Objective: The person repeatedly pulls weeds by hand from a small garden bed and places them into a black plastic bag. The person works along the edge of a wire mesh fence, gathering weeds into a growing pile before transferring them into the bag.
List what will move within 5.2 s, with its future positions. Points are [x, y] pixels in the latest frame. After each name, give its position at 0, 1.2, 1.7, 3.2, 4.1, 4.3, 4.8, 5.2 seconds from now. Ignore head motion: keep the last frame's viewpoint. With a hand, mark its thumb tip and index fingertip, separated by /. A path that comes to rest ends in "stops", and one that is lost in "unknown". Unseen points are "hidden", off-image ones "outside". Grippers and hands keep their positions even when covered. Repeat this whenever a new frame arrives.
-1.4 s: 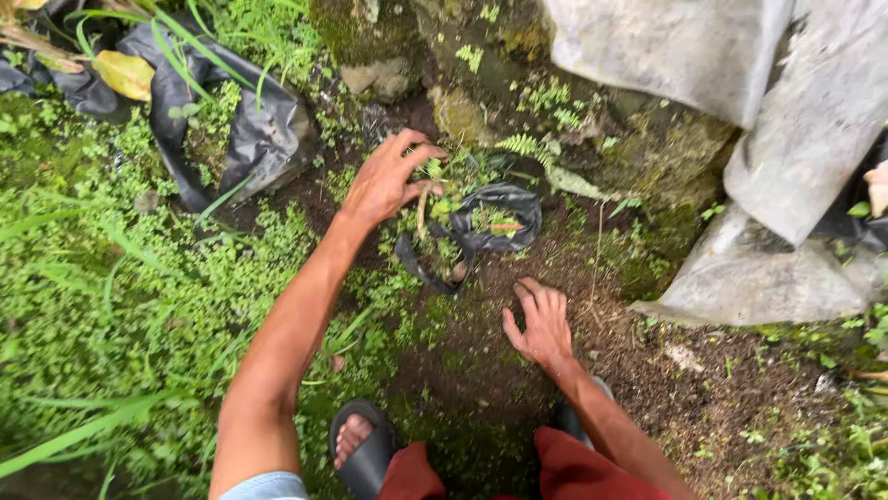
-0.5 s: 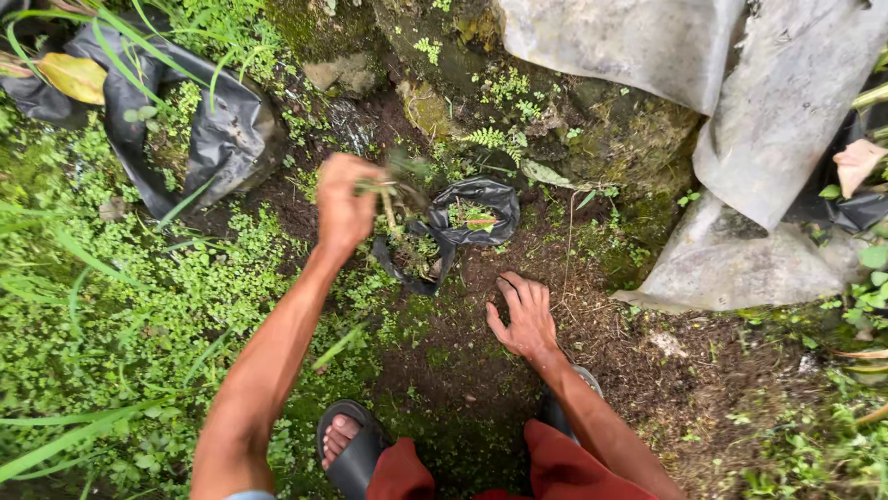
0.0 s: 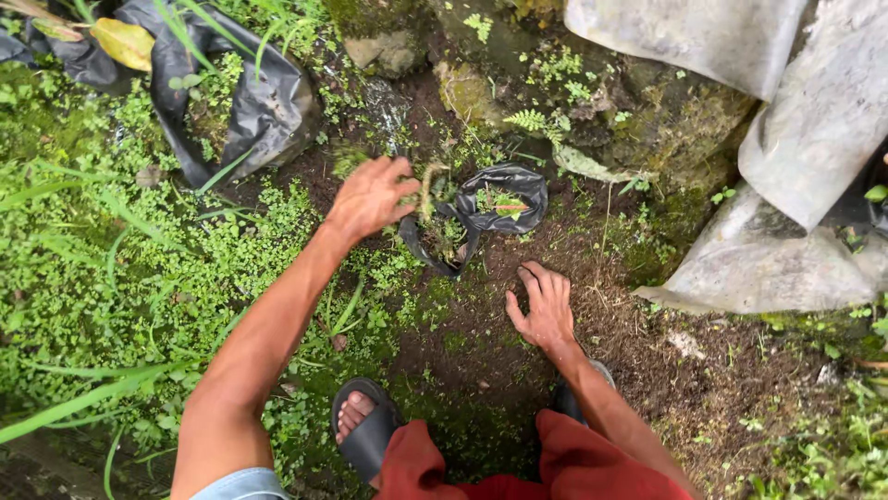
clump of small leafy weeds: [355, 167] [365, 210] [321, 217] hidden [358, 244] [360, 247] stops
left hand: [413, 206]/[415, 186] [387, 218]/[381, 213] [355, 212]/[344, 209] [477, 167]/[496, 156] [368, 256]/[359, 247] [373, 248]/[360, 242] [376, 254]/[352, 236] [377, 254]/[362, 242]
right hand: [509, 294]/[522, 269] [510, 292]/[522, 267] [509, 294]/[522, 268] [508, 294]/[520, 271] [531, 232]/[533, 234] [514, 218]/[512, 208] [535, 202]/[519, 193] [599, 205]/[599, 200]

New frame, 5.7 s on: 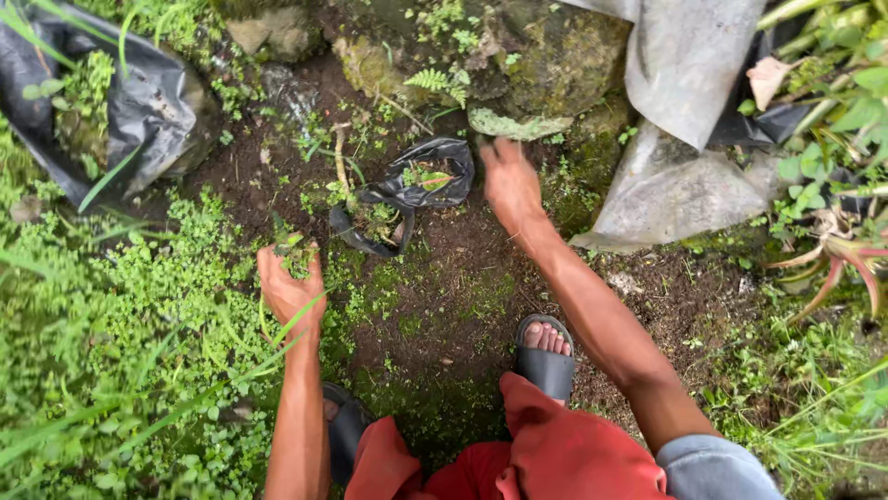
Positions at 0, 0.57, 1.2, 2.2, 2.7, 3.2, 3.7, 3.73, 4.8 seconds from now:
clump of small leafy weeds: [291, 253] [295, 254] [294, 257] [282, 277] [276, 291] [347, 269] [308, 251] [279, 254] [344, 263]
left hand: [314, 255]/[296, 242] [313, 253]/[297, 240] [313, 255]/[300, 244] [303, 261]/[285, 253] [290, 283]/[287, 274] [322, 267]/[332, 254] [294, 242]/[302, 237] [286, 242]/[290, 238] [319, 281]/[314, 268]
right hand: [502, 170]/[485, 143] [420, 130]/[413, 119] [538, 145]/[528, 138] [542, 212]/[545, 210] [350, 303]/[341, 277] [403, 311]/[392, 289] stops

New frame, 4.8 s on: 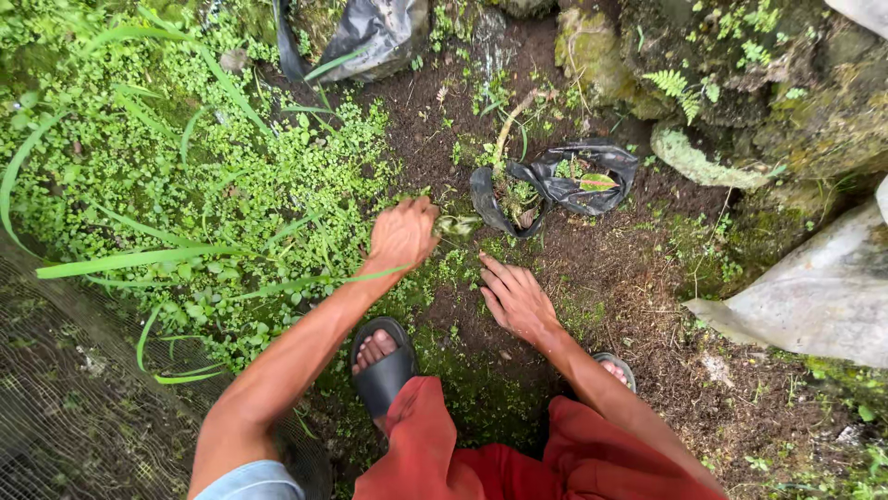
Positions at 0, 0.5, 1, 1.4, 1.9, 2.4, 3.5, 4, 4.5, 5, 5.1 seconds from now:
clump of small leafy weeds: [451, 225] [392, 217] [366, 142] [447, 226] [444, 216] [373, 120] [454, 239] [649, 414] hidden hidden hidden
left hand: [422, 231]/[423, 217] [402, 203]/[403, 175] [381, 142]/[359, 104] [444, 223]/[440, 199] [440, 210]/[435, 191] [385, 123]/[373, 98] [476, 248]/[454, 213] [599, 393]/[627, 338] [493, 295]/[502, 282] [403, 298]/[367, 279] [406, 282]/[341, 256]
right hand: [485, 292]/[485, 271] [486, 291]/[486, 270] [487, 290]/[488, 268] [486, 287]/[486, 265] [485, 289]/[486, 267] [486, 290]/[485, 270] [490, 297]/[497, 262] [676, 423]/[655, 397] [711, 439]/[735, 441] [759, 467]/[806, 484] [725, 408]/[768, 408]

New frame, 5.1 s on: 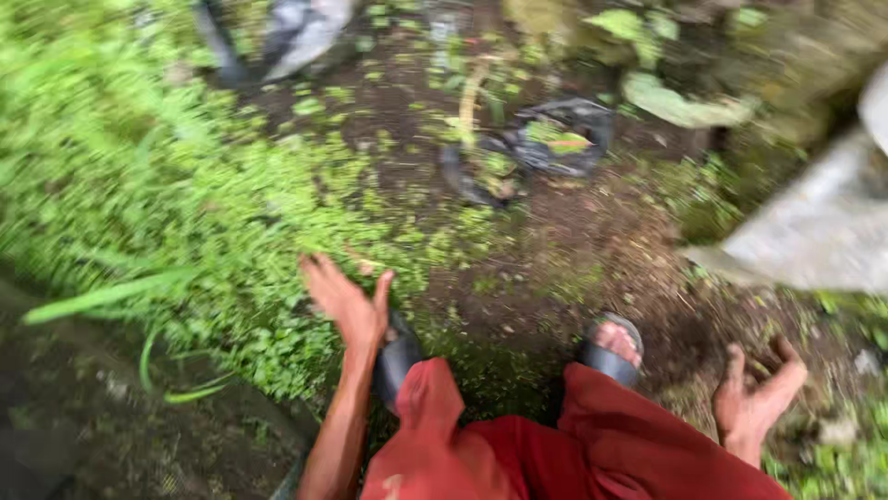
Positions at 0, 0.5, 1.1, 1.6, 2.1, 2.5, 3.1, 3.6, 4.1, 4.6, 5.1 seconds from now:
bunch of long grass and weeds: hidden hidden hidden hidden hidden [322, 288] [252, 333] [248, 334] [242, 360] [256, 380] [255, 306]
left hand: [389, 272]/[317, 255] [326, 255]/[332, 247] [273, 262]/[273, 257] [326, 286]/[325, 278] [317, 323]/[292, 314] [316, 351]/[293, 342] [267, 407]/[268, 395] [282, 389]/[282, 385] [264, 362]/[228, 389] [257, 373]/[213, 394] [279, 380]/[235, 390]
right hand: [734, 352]/[779, 347] [487, 237]/[464, 190] [362, 220]/[365, 206] [335, 176]/[336, 138] [312, 181]/[310, 156] [325, 264]/[318, 269] [268, 319]/[265, 317] [257, 342]/[245, 333] [262, 357]/[245, 360] [294, 381]/[267, 387] [283, 295]/[273, 284]

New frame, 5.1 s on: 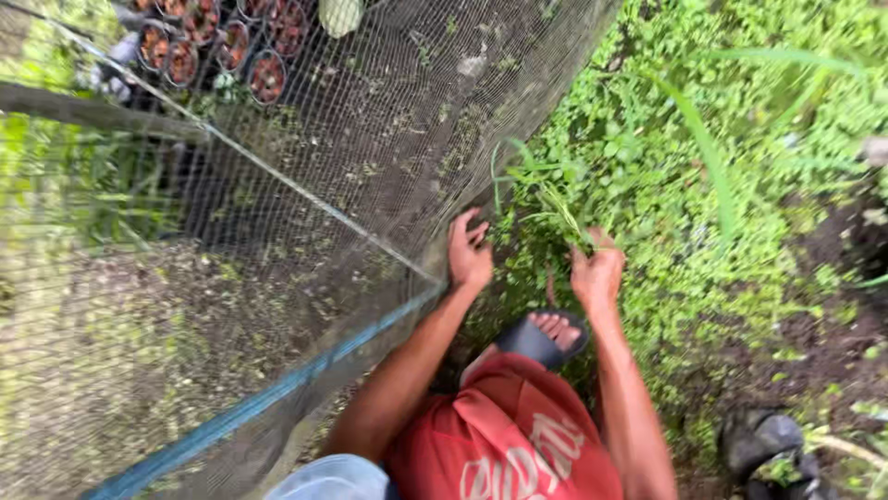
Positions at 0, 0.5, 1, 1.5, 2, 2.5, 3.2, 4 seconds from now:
bunch of long grass and weeds: [558, 211] [523, 203] [510, 192] [527, 167] [593, 107] [589, 63] [525, 170] [576, 122]
left hand: [485, 241]/[476, 204] [489, 221]/[472, 212] [471, 214]/[466, 214] [520, 221]/[503, 194] [563, 230]/[546, 198] [519, 202]/[495, 194] [517, 210]/[496, 202] [514, 212]/[496, 209]
right hand: [575, 241]/[584, 228] [526, 227]/[530, 211] [529, 181]/[526, 155] [540, 143]/[538, 123] [592, 76]/[598, 69] [573, 63]/[597, 28] [550, 161]/[533, 150] [589, 135]/[576, 112]

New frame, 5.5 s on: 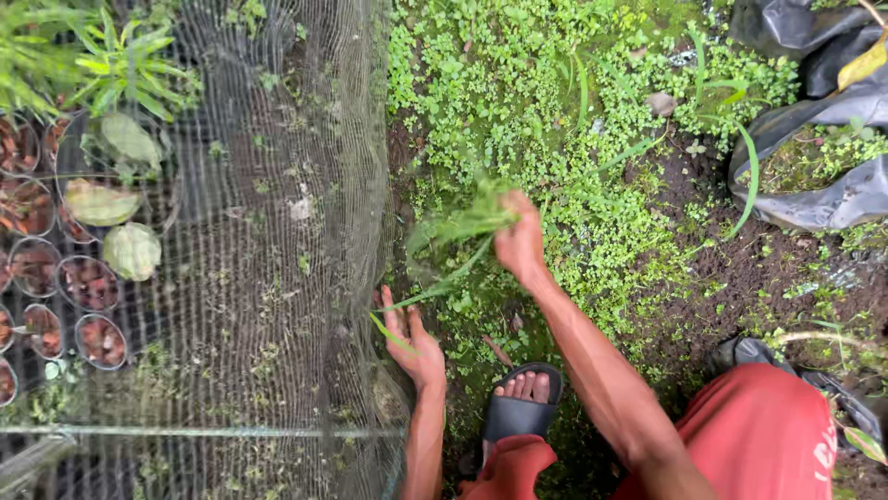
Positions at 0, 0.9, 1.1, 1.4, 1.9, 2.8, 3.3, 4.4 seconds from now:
bunch of long grass and weeds: [469, 222] [452, 246] [515, 232] [484, 250] [450, 258] [438, 307] [470, 247] [506, 269]
left hand: [412, 309]/[383, 287] [419, 305]/[396, 284] [423, 305]/[400, 285] [425, 304]/[405, 282] [427, 303]/[408, 284] [401, 313]/[388, 292] [402, 314]/[385, 298] [413, 313]/[394, 297]
right hand: [494, 226]/[480, 205] [486, 248]/[458, 241] [527, 237]/[505, 232] [504, 259]/[478, 226] [487, 261]/[465, 246] [452, 316]/[433, 289] [468, 253]/[468, 239] [507, 292]/[498, 267]

